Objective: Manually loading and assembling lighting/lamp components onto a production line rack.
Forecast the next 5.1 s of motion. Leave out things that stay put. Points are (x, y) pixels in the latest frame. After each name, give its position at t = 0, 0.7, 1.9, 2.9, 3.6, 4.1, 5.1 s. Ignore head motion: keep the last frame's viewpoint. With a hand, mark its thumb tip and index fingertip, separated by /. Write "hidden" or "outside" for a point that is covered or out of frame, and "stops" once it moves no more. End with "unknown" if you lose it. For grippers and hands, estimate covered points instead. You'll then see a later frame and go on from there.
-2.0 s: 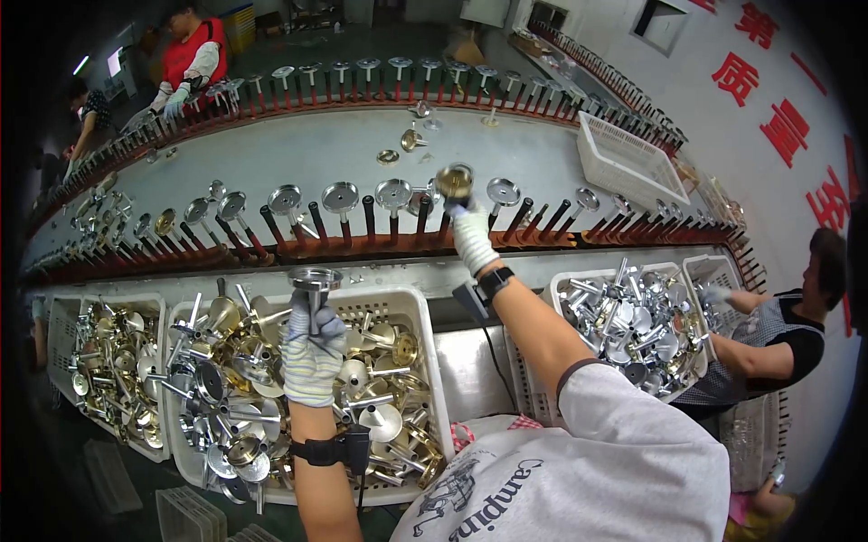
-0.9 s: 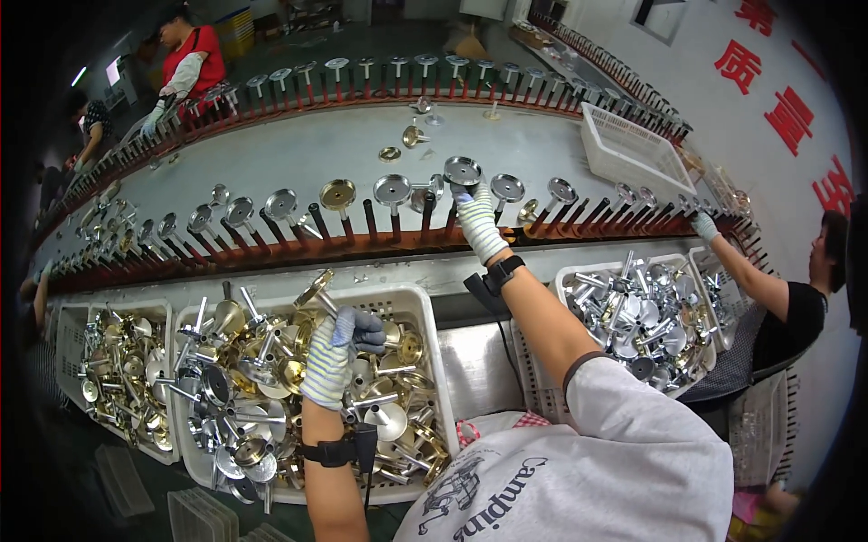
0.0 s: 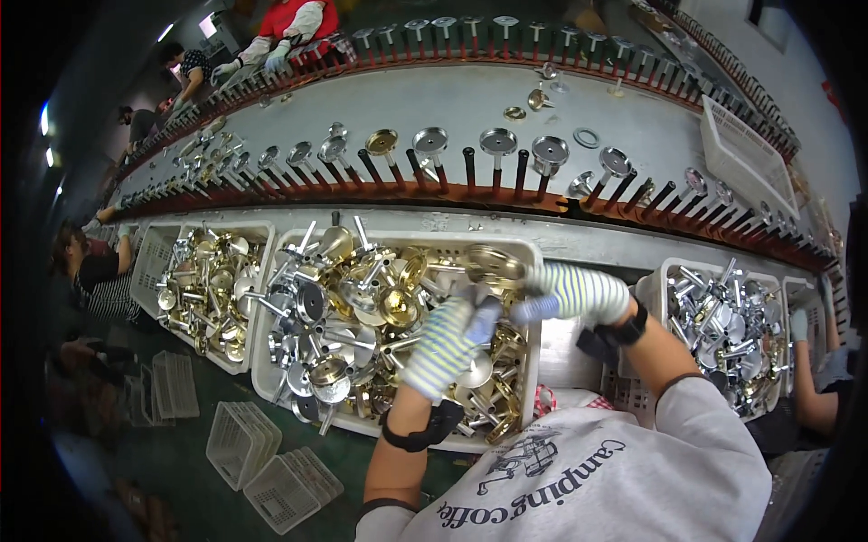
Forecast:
gold stemmed lamp disc: (495, 264) (604, 141) (386, 122) (386, 122) (386, 122) (386, 122) hidden
silver stemmed lamp disc: hidden (350, 340) (625, 157) (494, 132) stops
gold stemmed lamp disc: hidden hidden (433, 335) (445, 330) (649, 190) (645, 174) (555, 149)
silver stemmed lamp disc: hidden hidden hidden hidden hidden (338, 300) (680, 172)
left hand: (494, 314)/(484, 303) (328, 363)/(321, 324) (428, 318)/(424, 300) (442, 338)/(431, 296) (339, 313)/(337, 288) (338, 319)/(339, 298) (369, 300)/(359, 295)
right hand: (508, 308)/(486, 274) (580, 158)/(589, 159) (604, 173)/(605, 152) (506, 327)/(479, 268) (633, 197)/(635, 188) (639, 185)/(644, 185) (661, 176)/(658, 181)

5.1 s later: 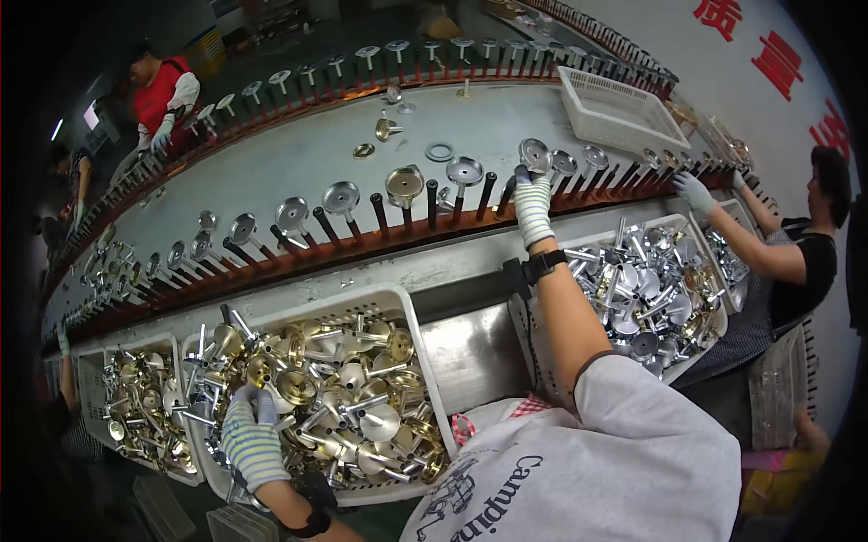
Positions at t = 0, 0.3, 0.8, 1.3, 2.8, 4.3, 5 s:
silver stemmed lamp disc: (534, 154) (497, 165) (423, 180) (423, 180) (423, 180) (423, 180) hidden
gold stemmed lamp disc: hidden hidden hidden (254, 382) (139, 275) stops
silver stemmed lamp disc: hidden hidden hidden hidden (281, 396) (480, 167) (187, 249)
pale silver stemmed lamp disc: hidden hidden hidden hidden hidden (259, 412) (347, 383)
left hand: (260, 394)/(253, 390) (287, 382)/(266, 378) (278, 391)/(265, 368) (246, 396)/(239, 385) (342, 399)/(321, 368) (248, 421)/(233, 395) (332, 396)/(316, 374)
right hand: (516, 165)/(516, 170) (493, 179)/(497, 180) (332, 371)/(317, 342) (376, 292)/(360, 278) (394, 233)/(378, 196) (478, 193)/(485, 190) (338, 355)/(322, 355)

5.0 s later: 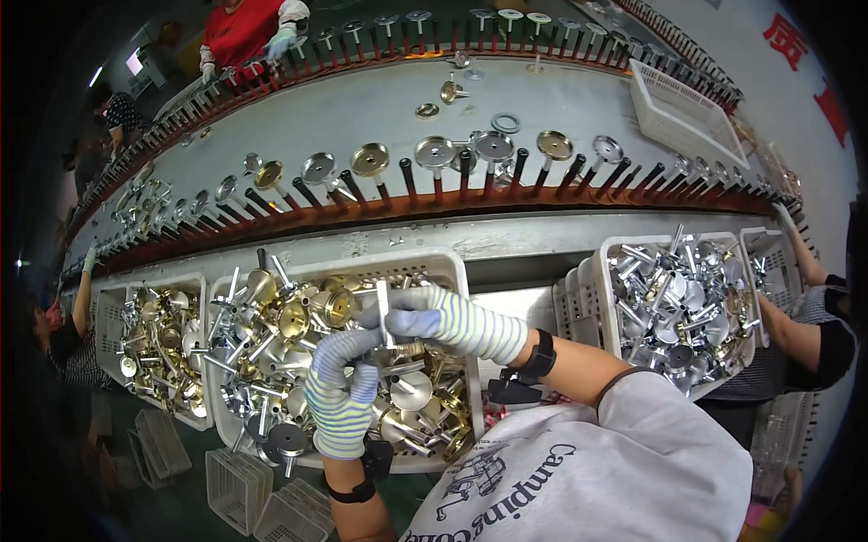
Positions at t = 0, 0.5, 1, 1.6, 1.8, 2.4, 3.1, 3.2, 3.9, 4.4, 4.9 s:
pale silver stemmed lamp disc: (389, 347) (509, 228) stops
gold stemmed lamp disc: hidden hidden hidden (443, 240) (520, 134) (364, 157) stops
gold stemmed lamp disc: hidden hidden hidden hidden hidden (310, 305) (592, 168) (624, 164) (581, 142) (315, 164) (315, 164)
gold stemmed lamp disc: hidden hidden hidden hidden hidden hidden (300, 359) (294, 354) (303, 337) (389, 333) (516, 229)
left hand: (372, 358)/(359, 334) (321, 342)/(304, 318) (305, 339)/(296, 328) (294, 341)/(287, 312) (275, 357)/(261, 334) (303, 340)/(295, 320) (280, 365)/(272, 356) (279, 362)/(273, 355) (285, 374)/(276, 359) (397, 364)/(390, 340) (270, 436)/(239, 430)
right hand: (388, 317)/(367, 314) (515, 224)/(517, 212) (477, 232)/(475, 206) (431, 263)/(433, 237) (493, 151)/(497, 154) (411, 298)/(394, 277) (564, 167)/(565, 156) (600, 156)/(600, 151) (574, 153)/(577, 157) (437, 365)/(401, 330) (505, 221)/(476, 222)

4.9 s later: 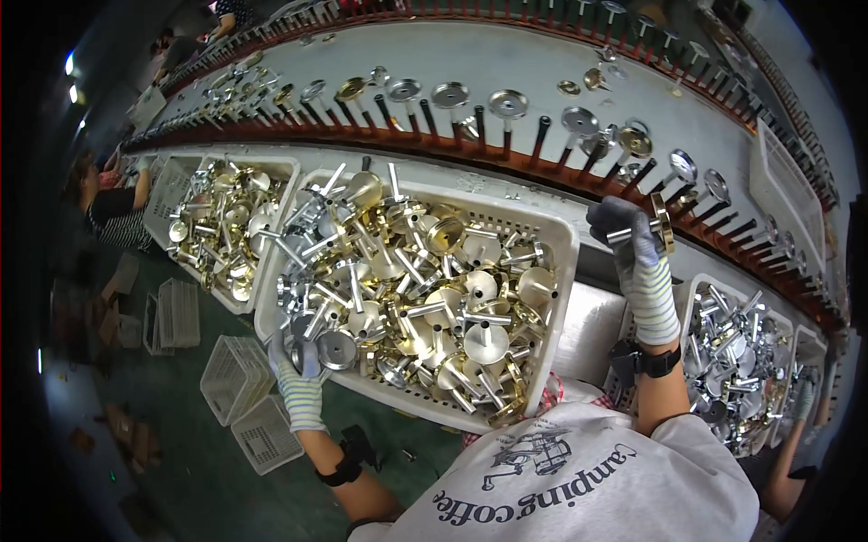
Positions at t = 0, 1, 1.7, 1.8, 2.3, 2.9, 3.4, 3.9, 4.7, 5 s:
gold stemmed lamp disc: (660, 224) (681, 169) (653, 139) stops
silver stemmed lamp disc: hidden hidden (476, 259) (517, 274) (714, 183) (711, 190) (690, 165) stops
silver stemmed lamp disc: (335, 351) (332, 342) (424, 300) (455, 314) (466, 316) (447, 318) (509, 303) (596, 238) (727, 206) (692, 169)
left hand: (307, 346)/(276, 330) (323, 330)/(310, 308) (401, 273)/(404, 256) (433, 280)/(436, 265) (433, 289)/(437, 270) (412, 289)/(415, 273) (481, 281)/(486, 259) (395, 290)/(379, 266) (384, 314)/(371, 284) (366, 287)/(346, 251)
right hand: (638, 214)/(608, 205) (663, 188)/(672, 193) (547, 272)/(531, 226) (523, 288)/(511, 243) (680, 196)/(687, 180) (693, 195)/(697, 192) (531, 337)/(507, 283) (564, 274)/(549, 253) (707, 196)/(711, 191) (674, 175)/(676, 176)

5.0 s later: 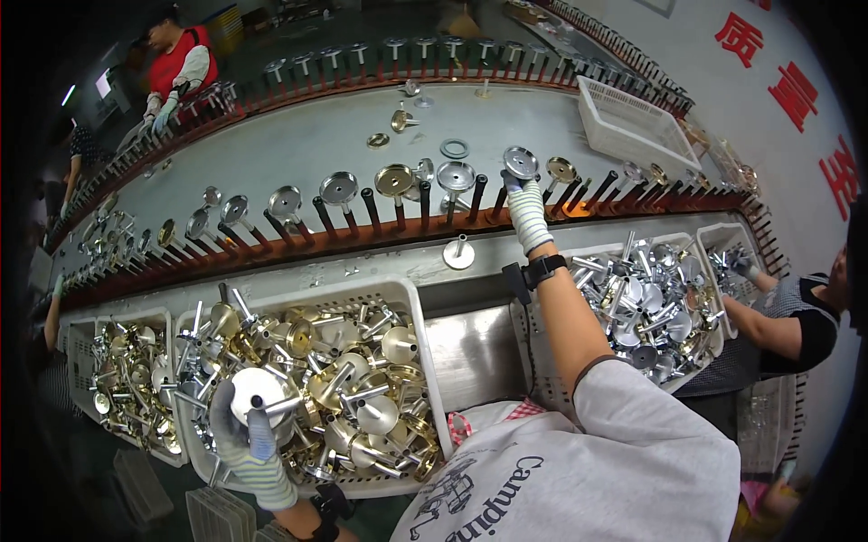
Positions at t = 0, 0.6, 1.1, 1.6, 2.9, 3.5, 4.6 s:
silver stemmed lamp disc: (521, 163) (459, 173) (459, 173) (459, 173) (459, 173) (459, 173) hidden
gold stemmed lamp disc: (258, 396) (335, 308) (327, 331) (341, 244) (315, 195) stops
gold stemmed lamp disc: hidden hidden hidden (326, 322) (315, 347) (464, 154) (162, 242)
gold stemmed lamp disc: hidden hidden hidden hidden hidden (340, 358) (345, 319)
left hand: (252, 407)/(225, 382) (299, 302)/(317, 287) (309, 314)/(330, 305) (320, 323)/(331, 299) (322, 321)/(344, 303) (348, 339)/(353, 311) (320, 317)/(335, 299)
right hand: (507, 177)/(511, 176) (411, 293)/(399, 247) (336, 362)/(307, 310) (362, 271)/(359, 218) (338, 274)/(306, 264) (461, 174)/(460, 169) (390, 328)/(381, 315)

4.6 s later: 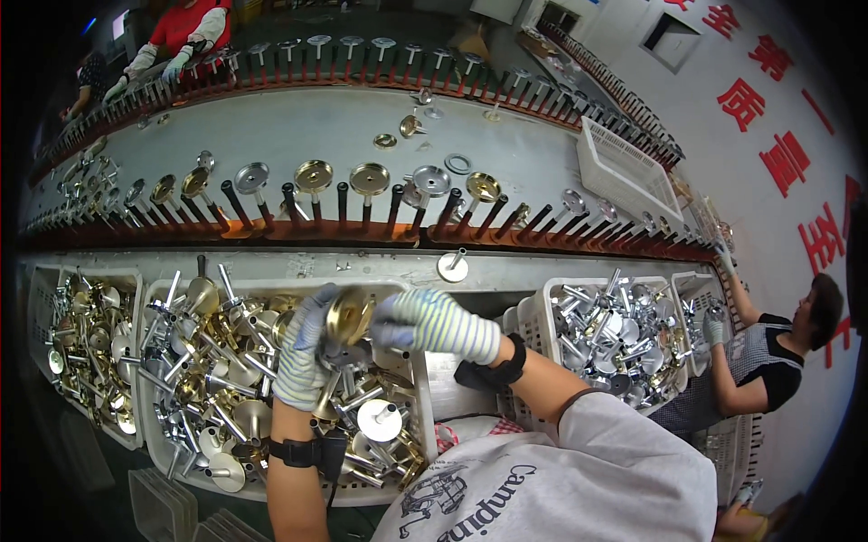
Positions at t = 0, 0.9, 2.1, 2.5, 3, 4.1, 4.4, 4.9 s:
gold stemmed lamp disc: (349, 316) (152, 195) (152, 195) (152, 195) (152, 195) (152, 195) (152, 195) hidden
silver stemmed lamp disc: (347, 356) (330, 313) (503, 214) (484, 183) (421, 183) stops
gold stemmed lamp disc: hidden hidden hidden (326, 340) (354, 303) (486, 184) (455, 182) (455, 182)
gold stemmed lamp disc: hidden hidden hidden hidden hidden (356, 328) (380, 298) (507, 225)
left hand: (316, 310)/(331, 293) (310, 316)/(302, 284) (337, 365)/(325, 338) (332, 346)/(326, 333) (323, 316)/(322, 305) (327, 329)/(332, 320) (333, 323)/(334, 311) (348, 361)/(342, 344)
right hand: (385, 331)/(376, 316) (416, 266)/(407, 262) (479, 217)/(478, 212) (464, 196)/(465, 196) (362, 336)/(345, 299) (476, 208)/(485, 206) (407, 318)/(388, 272) (499, 234)/(513, 192)

